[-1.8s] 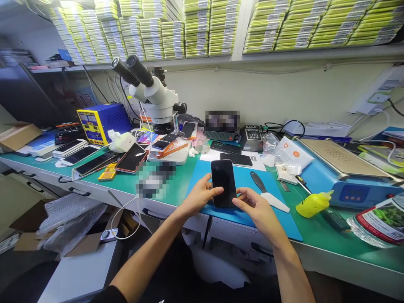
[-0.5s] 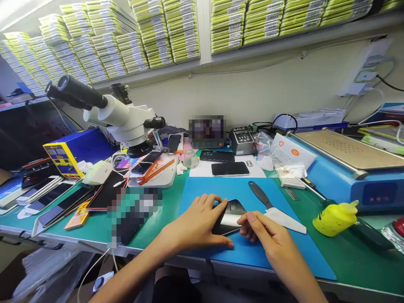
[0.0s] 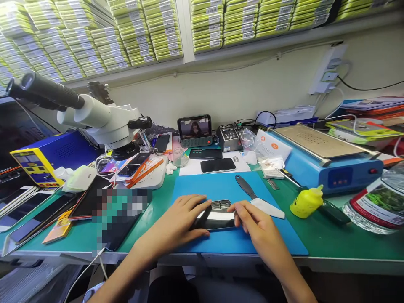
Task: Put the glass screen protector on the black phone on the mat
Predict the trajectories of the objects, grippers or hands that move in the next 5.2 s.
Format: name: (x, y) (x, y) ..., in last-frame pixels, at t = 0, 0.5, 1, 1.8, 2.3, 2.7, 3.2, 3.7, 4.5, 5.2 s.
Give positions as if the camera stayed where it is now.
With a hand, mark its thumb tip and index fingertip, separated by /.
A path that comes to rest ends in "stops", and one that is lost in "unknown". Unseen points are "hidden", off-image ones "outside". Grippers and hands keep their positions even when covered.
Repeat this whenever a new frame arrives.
glass screen protector: hidden hidden hidden hidden hidden hidden hidden hidden (212, 212) (210, 202)
left hand: (205, 233)/(213, 202) (185, 230)/(196, 214) (184, 226)/(194, 212) (185, 228)/(193, 208) (183, 225)/(194, 210) (184, 225)/(194, 210) (187, 224)/(195, 209) (189, 227)/(194, 215) (187, 227)/(195, 215) (186, 207)/(192, 206)
right hand: (235, 202)/(229, 214) (235, 202)/(228, 207) (234, 203)/(227, 205) (232, 201)/(227, 204) (234, 203)/(227, 205) (234, 202)/(228, 204) (234, 202)/(228, 204) (233, 202)/(228, 205) (236, 202)/(229, 201) (242, 200)/(237, 192)

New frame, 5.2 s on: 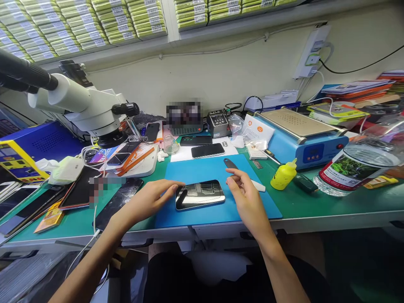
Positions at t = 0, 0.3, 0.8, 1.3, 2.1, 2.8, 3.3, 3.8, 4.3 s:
glass screen protector: (201, 182) (196, 174) (194, 175) stops
yellow squeeze bottle: (283, 176) (283, 176) (283, 176) (283, 176) (231, 198) (197, 197) (195, 199) (202, 212) (258, 185)
white cleaning cloth: (258, 186) (258, 186) (239, 185) (246, 184) stops
left hand: (177, 186)/(184, 186) (176, 171)/(182, 180) (178, 183)/(173, 171) (184, 211)/(177, 187) (188, 212)/(177, 177) stops
right hand: (228, 176)/(225, 171) (230, 176)/(226, 171) (250, 181)/(240, 179) (279, 182)/(303, 164) (229, 206)/(238, 186) (203, 203)/(198, 190) (204, 205)/(198, 192) (216, 219)/(206, 206) (263, 188)/(267, 171)

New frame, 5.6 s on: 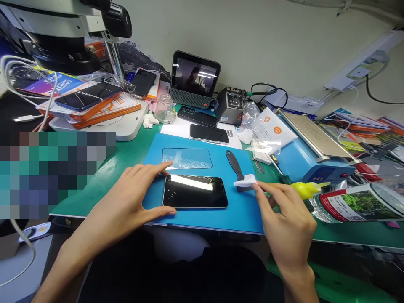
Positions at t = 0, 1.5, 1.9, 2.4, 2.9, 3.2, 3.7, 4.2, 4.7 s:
white cleaning cloth: (246, 182) (181, 187) (172, 188) (183, 181) (183, 180) (190, 201) (197, 201) (207, 194) (216, 190)
left hand: (174, 206)/(172, 161) (174, 204)/(174, 158) (169, 203)/(176, 161) (170, 204)/(174, 160) (148, 192)/(168, 157) (151, 188)/(168, 157) stops
right hand: (255, 185)/(255, 181) (163, 231)/(168, 196) (146, 238)/(159, 192) (161, 212)/(170, 180) (169, 203)/(174, 177) (179, 240)/(180, 203) (191, 232)/(188, 200) (203, 222)/(201, 195) (208, 216)/(209, 188)

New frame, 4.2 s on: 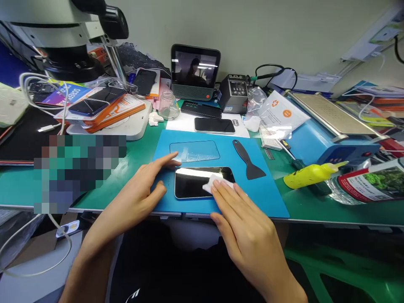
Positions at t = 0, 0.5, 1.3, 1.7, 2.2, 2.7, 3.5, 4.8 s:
white cleaning cloth: (216, 184) (225, 179) (230, 189) (226, 175) (206, 169) (224, 169) (183, 177) (219, 178)
left hand: (162, 181)/(177, 153) (164, 182)/(175, 155) (166, 182)/(180, 161) (165, 181)/(180, 159) (162, 179)/(170, 151) (148, 174)/(160, 157) stops
right hand: (214, 210)/(211, 185) (219, 204)/(218, 178) (229, 215)/(225, 187) (222, 197)/(222, 171) (185, 191)/(197, 169) (209, 187)/(215, 169) (161, 208)/(177, 178) (201, 206)/(213, 182)

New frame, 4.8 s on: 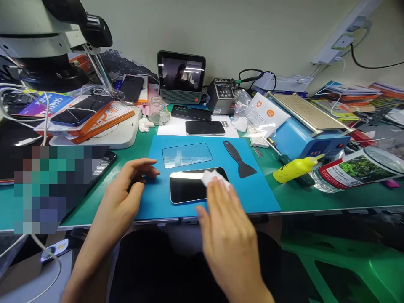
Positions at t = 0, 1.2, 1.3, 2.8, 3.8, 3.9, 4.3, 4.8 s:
white cleaning cloth: (213, 178) (183, 195) (196, 193) (194, 170) (179, 196) (183, 196) (219, 191) (215, 174)
right hand: (198, 208)/(208, 183) (172, 232)/(175, 200) (186, 229)/(186, 199) (196, 186)/(190, 169) (171, 231)/(169, 200) (178, 230)/(174, 201) (220, 221)/(215, 192) (213, 192)/(210, 171)

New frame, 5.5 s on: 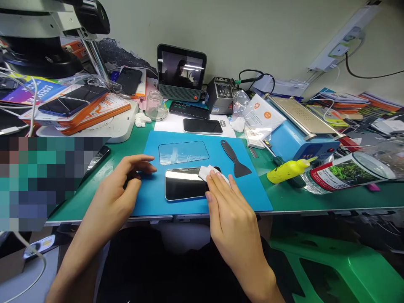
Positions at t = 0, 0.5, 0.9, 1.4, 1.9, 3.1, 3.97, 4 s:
white cleaning cloth: (210, 174) (197, 179) (205, 169) (214, 176) (210, 186) (182, 172) (176, 185) (174, 181)
right hand: (211, 194)/(208, 173) (192, 211)/(188, 186) (209, 192)/(203, 171) (220, 203)/(215, 177) (214, 213)/(207, 185) (169, 197)/(173, 173) (157, 214)/(163, 185) (156, 210)/(162, 182)

